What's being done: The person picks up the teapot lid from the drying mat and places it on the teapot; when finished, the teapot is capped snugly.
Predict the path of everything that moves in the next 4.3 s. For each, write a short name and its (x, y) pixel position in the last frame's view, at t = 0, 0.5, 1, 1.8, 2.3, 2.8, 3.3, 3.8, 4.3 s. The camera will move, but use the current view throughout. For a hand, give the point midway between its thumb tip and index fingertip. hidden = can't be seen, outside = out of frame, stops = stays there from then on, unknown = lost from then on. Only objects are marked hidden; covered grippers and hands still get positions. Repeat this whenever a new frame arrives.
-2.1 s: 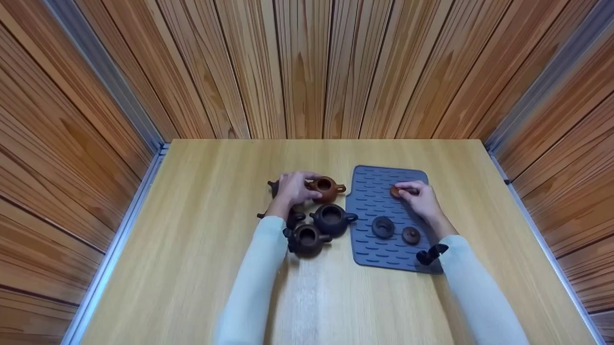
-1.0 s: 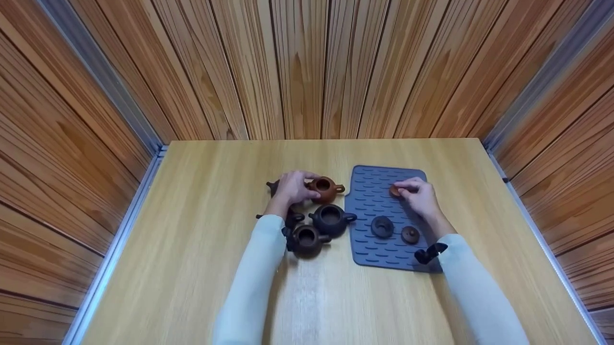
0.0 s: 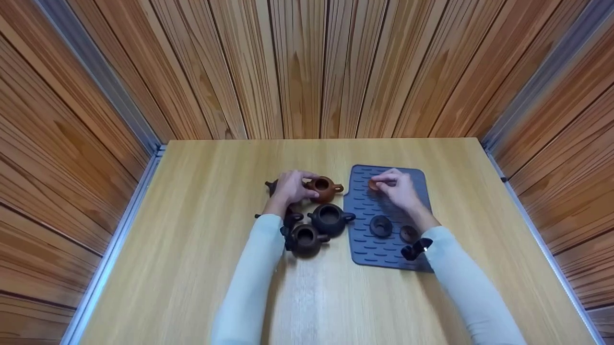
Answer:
orange-red clay teapot lid: (374, 184) (355, 179) (335, 177) (323, 180) stops
right hand: (379, 181) (359, 178) (339, 175) (328, 179) (326, 182) (325, 184) (324, 185) (329, 184) (329, 185)

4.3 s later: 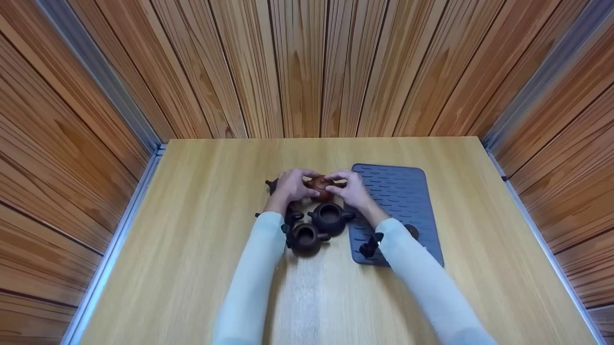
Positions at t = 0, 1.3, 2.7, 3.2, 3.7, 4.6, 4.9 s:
left hand: (324, 184) (324, 185) (323, 185) (322, 183) (319, 193) (327, 211) (329, 212)
right hand: (330, 183) (371, 200) (385, 225) stops

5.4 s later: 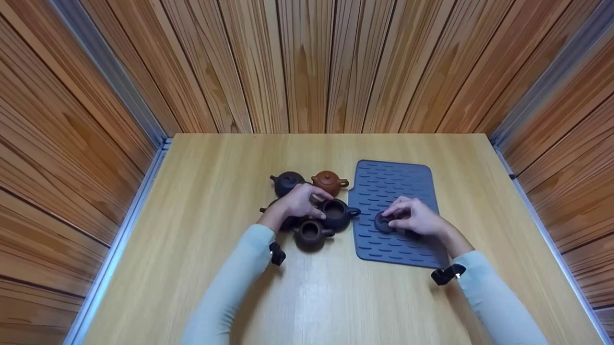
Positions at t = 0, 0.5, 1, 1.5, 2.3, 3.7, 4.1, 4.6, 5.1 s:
large black teapot lid: (385, 221) (386, 220) (386, 215) (377, 205) (352, 199) (335, 207) stops
right hand: (389, 221) (390, 219) (389, 214) (380, 205) (356, 198) (340, 205) stops

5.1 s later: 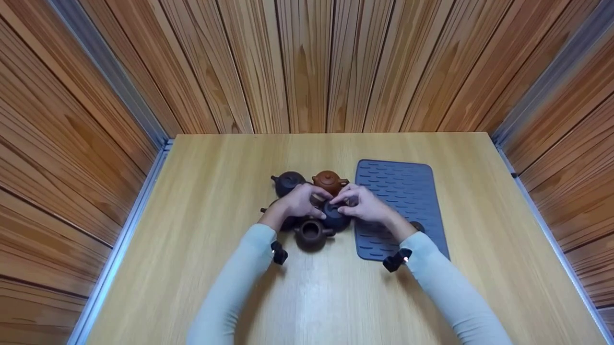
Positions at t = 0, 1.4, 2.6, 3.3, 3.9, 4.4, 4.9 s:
left hand: (333, 209) (323, 201) (312, 232) stops
right hand: (338, 208) (340, 208) (340, 208) (342, 207) (365, 204) (393, 207) (409, 219)

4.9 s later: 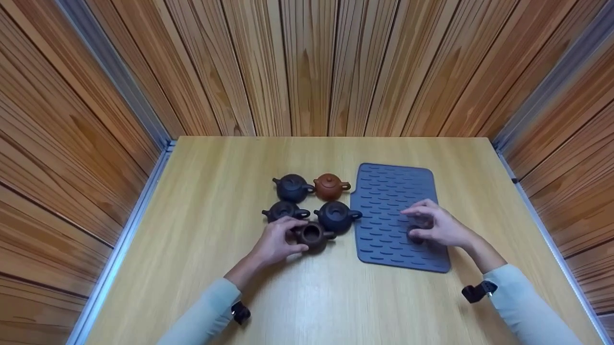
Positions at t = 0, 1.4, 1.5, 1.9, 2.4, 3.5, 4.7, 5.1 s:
small dark brown teapot lid: (415, 235) (416, 237) (417, 237) (417, 237) (419, 235) (404, 229) (346, 220) (329, 223)
right hand: (410, 223) (422, 234) (422, 234) (420, 237) (423, 234) (405, 229) (349, 221) (332, 224)

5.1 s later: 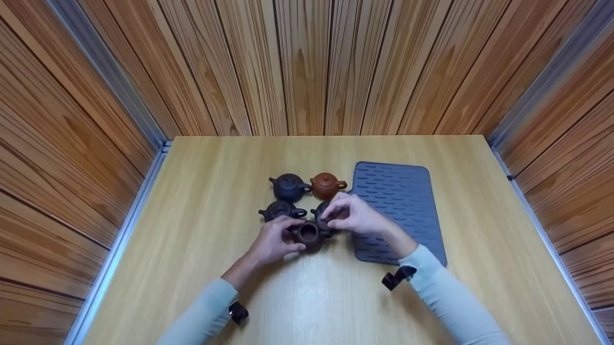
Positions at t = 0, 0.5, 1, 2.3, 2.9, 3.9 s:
small dark brown teapot lid: (325, 221) (312, 225) (309, 229) stops
right hand: (329, 223) (315, 226) (314, 227) (310, 231) stops

